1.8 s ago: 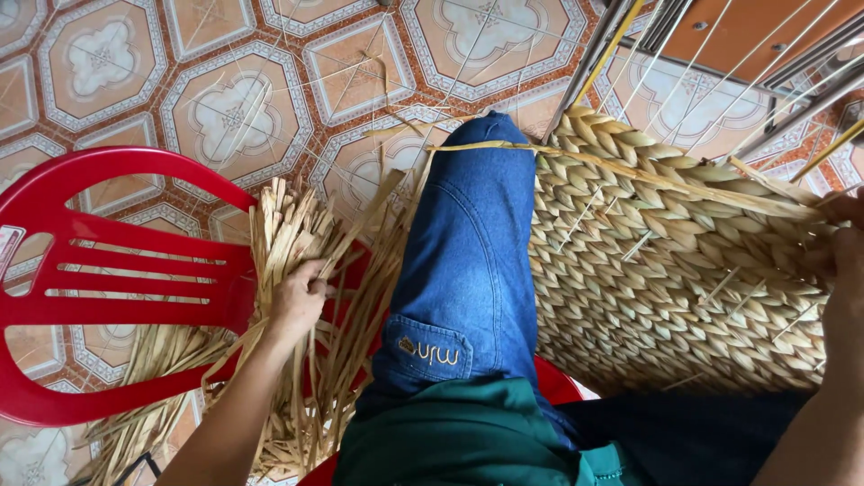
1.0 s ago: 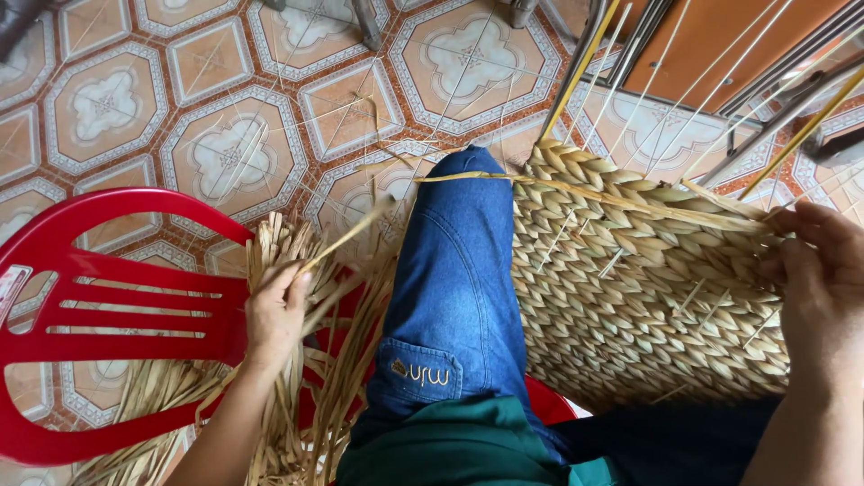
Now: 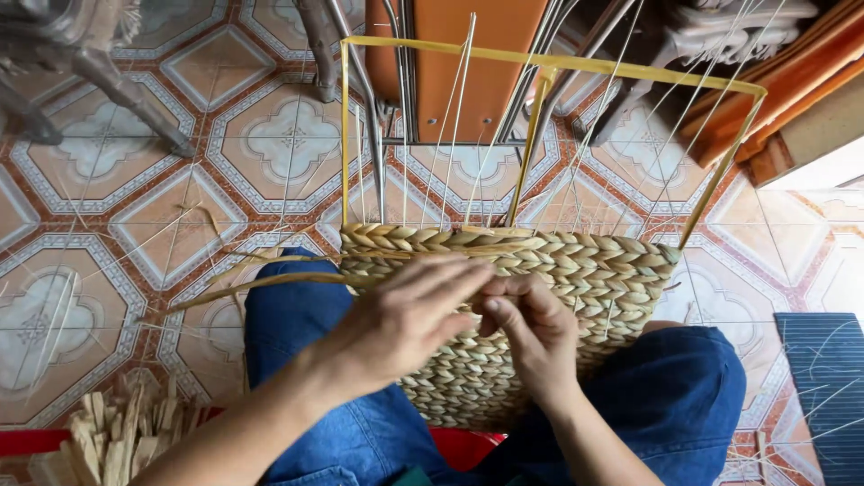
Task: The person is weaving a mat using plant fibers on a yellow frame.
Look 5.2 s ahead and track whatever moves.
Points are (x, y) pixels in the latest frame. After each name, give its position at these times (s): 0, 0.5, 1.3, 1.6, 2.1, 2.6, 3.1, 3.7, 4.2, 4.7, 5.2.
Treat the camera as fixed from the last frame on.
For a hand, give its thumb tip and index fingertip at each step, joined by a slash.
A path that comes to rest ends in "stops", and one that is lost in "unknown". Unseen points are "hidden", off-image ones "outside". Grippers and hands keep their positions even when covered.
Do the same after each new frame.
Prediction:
woven mat on yellow frame: (520, 277) (508, 298) (510, 305) (516, 304) (512, 294) (510, 307) (508, 302) (508, 301) (509, 307) (512, 300) (521, 302)
dried plant fiber strand: (317, 278) (322, 266) (376, 243) (377, 245) (365, 243) (373, 252) (380, 264) (437, 281) (402, 265) stops
left hand: (472, 318)/(485, 273) (540, 250)/(544, 228) (537, 242)/(525, 236) (518, 246)/(523, 234) (495, 252)/(489, 238) (512, 258)/(511, 235) (535, 197)/(522, 160) (424, 253)/(438, 254) (497, 297)/(476, 252) (487, 231)/(495, 217) (501, 247)/(502, 239)
right hand: (493, 304)/(490, 293) (555, 239)/(557, 232) (545, 269)/(550, 258) (549, 242)/(552, 229) (564, 229)/(556, 219) (529, 227)/(531, 218) (522, 219)/(520, 224) (529, 224)/(525, 203) (545, 218)/(539, 199) stops

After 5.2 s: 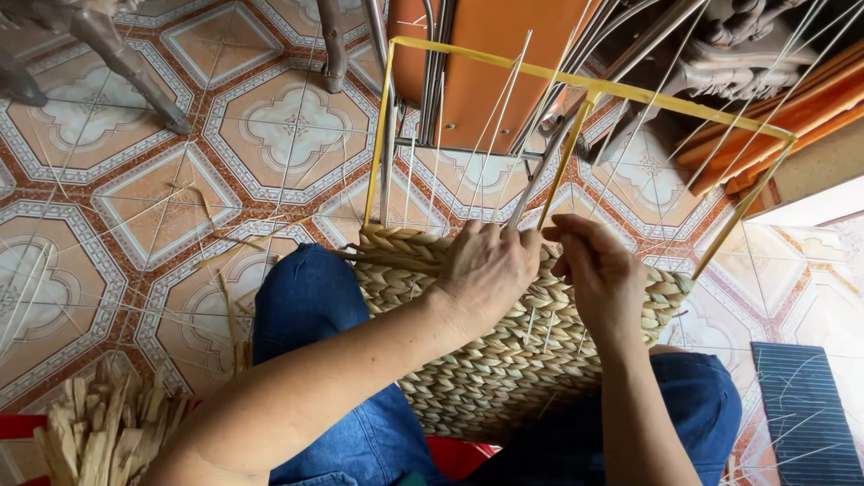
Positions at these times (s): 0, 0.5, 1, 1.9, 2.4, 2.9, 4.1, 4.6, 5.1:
woven mat on yellow frame: (527, 313) (514, 311) (507, 305) (490, 299) (506, 297) (501, 297) (508, 309) stops
dried plant fiber strand: (412, 263) (394, 242) (442, 189) (379, 310) (385, 309) (386, 313) (435, 367) (448, 351) (450, 346)
dried plant fiber strand: hidden hidden hidden hidden hidden (214, 330) (380, 255) (396, 246) (391, 249)
left hand: (511, 257)/(514, 248) (511, 236)/(517, 225) (529, 221)/(521, 214) (314, 209)/(317, 203) (131, 328)/(128, 316) (258, 357)/(252, 353) (521, 247)/(517, 238) (513, 231)/(508, 226) (524, 245)/(520, 246)
right hand: (568, 236)/(560, 219) (516, 252)/(514, 234) (536, 237)/(538, 233) (485, 345)/(468, 330) (476, 349)/(454, 332) (474, 353)/(452, 336) (543, 246)/(547, 231) (545, 242)/(552, 231) (552, 245)/(552, 235)

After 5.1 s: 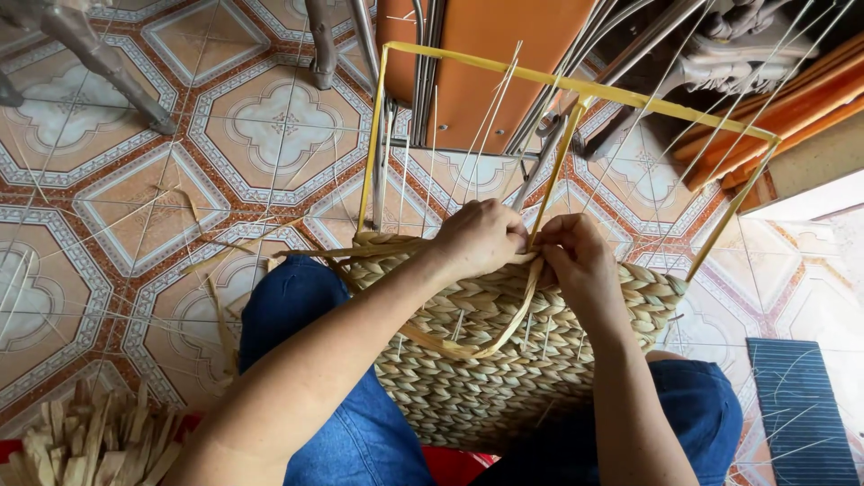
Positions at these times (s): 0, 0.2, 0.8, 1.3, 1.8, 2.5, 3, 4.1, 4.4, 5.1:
woven mat on yellow frame: (506, 308) (520, 328) (503, 309) (509, 317) (502, 313) (493, 321) (490, 314) (488, 320) (481, 317) (479, 325)
dried plant fiber strand: (445, 348) (459, 359) hidden hidden hidden hidden hidden hidden hidden hidden
dried plant fiber strand: (385, 250) (378, 261) (333, 239) (497, 182) (360, 234) (416, 121) (434, 216) hidden hidden hidden
left hand: (519, 245)/(515, 246) (552, 296)/(513, 232) (493, 234)/(480, 213) (518, 266)/(511, 271) (479, 269)/(472, 230) (476, 236)/(472, 237) (408, 167)/(457, 189) (421, 255)/(424, 236) (445, 238)/(433, 245) (411, 223)/(407, 192)
right hand: (548, 245)/(548, 234) (549, 249)/(548, 236) (509, 242)/(512, 230) (526, 242)/(524, 236) (511, 237)/(519, 220) (496, 242)/(502, 233) (492, 232)/(491, 228) (453, 256)/(452, 240) (465, 235)/(471, 223) (459, 236)/(446, 235)

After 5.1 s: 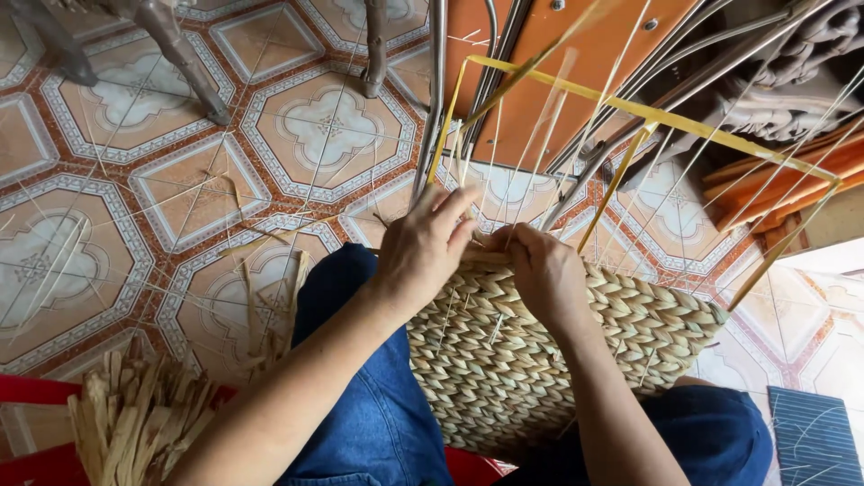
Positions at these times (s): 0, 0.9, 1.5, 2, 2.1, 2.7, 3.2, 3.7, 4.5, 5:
woven mat on yellow frame: (527, 324) (527, 324) (532, 319) (521, 325) (523, 328) (525, 324) (522, 326) (522, 325) (531, 322) (496, 304)
left hand: (475, 220)/(475, 191) (493, 253)/(476, 235) (488, 180)/(495, 202) (457, 237)/(460, 199) (450, 238)/(448, 218) (444, 282)/(432, 247) (425, 231)/(416, 220) (495, 206)/(476, 207) (366, 213)/(364, 199) (212, 310)/(210, 306)
right hand: (511, 239)/(499, 237) (491, 240)/(492, 231) (512, 230)/(516, 227) (492, 236)/(488, 228) (492, 235)/(492, 227) (490, 229)/(496, 217) (467, 249)/(469, 233) (499, 233)/(499, 229) (504, 225)/(508, 200) (524, 248)/(520, 243)

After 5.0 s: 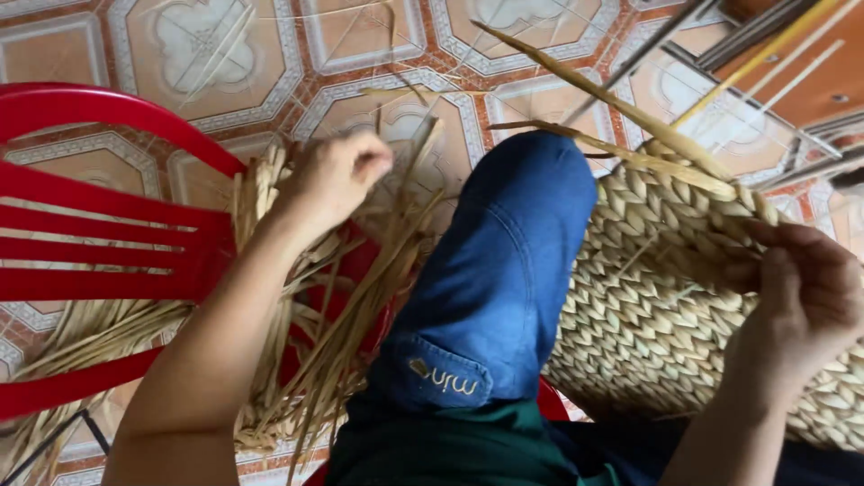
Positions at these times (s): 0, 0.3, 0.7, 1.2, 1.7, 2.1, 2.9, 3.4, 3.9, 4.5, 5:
woven mat on yellow frame: (695, 290) (695, 298) (710, 293) (699, 310) (699, 321) (690, 321) (702, 318) (701, 324) (705, 324) (696, 321) (702, 329)
dried plant fiber strand: hidden hidden (381, 170) (235, 180) (482, 150) (484, 137) (488, 137) (435, 107) (493, 115) (476, 121) (490, 135)
left hand: (386, 162)/(384, 156) (378, 218)/(381, 227) (408, 194)/(401, 198) outside (721, 205)/(725, 200) (703, 210)/(705, 195) (666, 190)/(701, 168) (687, 126)/(678, 109) (657, 195)/(662, 181) (769, 184)/(726, 157) (737, 169)/(704, 175)
right hand: (780, 246)/(782, 237) (775, 251)/(782, 240) (769, 258)/(767, 245) (745, 260)/(741, 241) (729, 218)/(738, 212) (708, 239)/(720, 235) (724, 192)/(728, 194) (687, 191)/(695, 179) (724, 197)/(713, 178) (695, 191)/(705, 182) (716, 188)/(711, 189)

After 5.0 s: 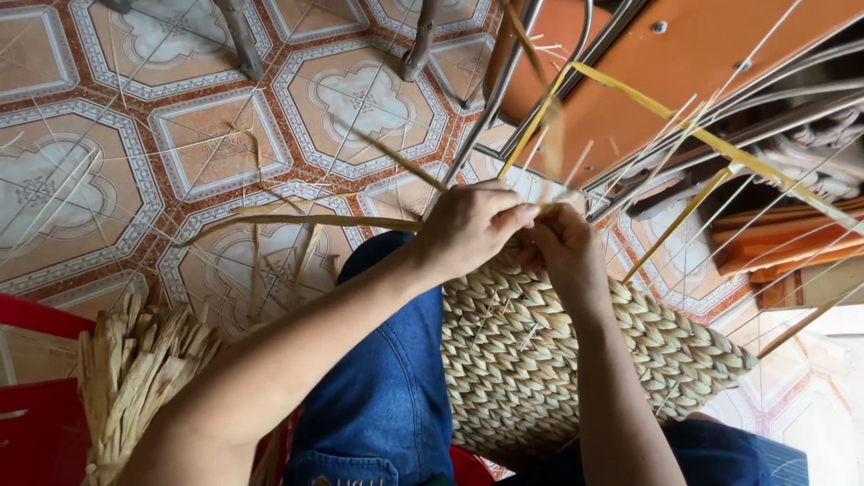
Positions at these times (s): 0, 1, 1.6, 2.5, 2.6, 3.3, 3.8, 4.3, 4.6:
woven mat on yellow frame: (556, 337) (553, 333) (545, 332) (549, 341) (546, 333) (580, 334) (570, 329) (551, 318) (551, 318)
dried plant fiber strand: (344, 220) (328, 205) (525, 70) (373, 172) (377, 175) (449, 158) (542, 105) (421, 162) (394, 153)
left hand: (533, 211)/(517, 218) (474, 214)/(479, 205) (514, 205)/(504, 199) (476, 219)/(456, 192) (469, 253)/(463, 197) (493, 173)/(443, 147) (490, 186)/(498, 198) (442, 168)/(449, 166) (370, 145)/(368, 117)
right hand: (532, 223)/(530, 224) (529, 220)/(523, 207) (520, 218)/(522, 216) (505, 206)/(511, 199) (520, 201)/(522, 194) (490, 220)/(491, 211) (500, 195)/(505, 195) (537, 197)/(536, 179) (500, 189)/(494, 163)

